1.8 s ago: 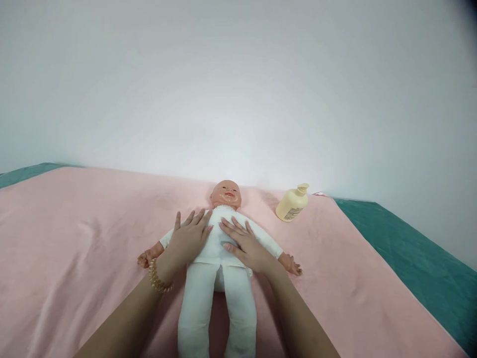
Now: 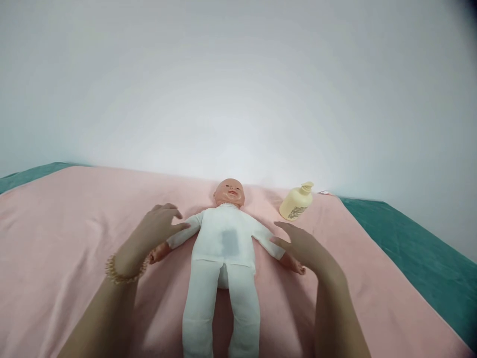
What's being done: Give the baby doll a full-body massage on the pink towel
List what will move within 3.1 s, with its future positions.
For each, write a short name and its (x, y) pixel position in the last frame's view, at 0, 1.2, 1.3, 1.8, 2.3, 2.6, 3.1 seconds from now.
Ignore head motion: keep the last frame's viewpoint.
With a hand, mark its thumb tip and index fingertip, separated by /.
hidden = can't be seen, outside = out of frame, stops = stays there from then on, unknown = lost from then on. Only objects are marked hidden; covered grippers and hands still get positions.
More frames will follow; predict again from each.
left hand: (187, 224)/(182, 219) (156, 239)/(151, 235) (159, 229)/(155, 225) (190, 215)/(190, 198) unknown
right hand: (272, 236)/(274, 223) (297, 260)/(295, 255) (297, 254)/(293, 247) (280, 225)/(280, 210) (243, 251)/(230, 243) (240, 251)/(234, 249) (287, 231)/(286, 215)

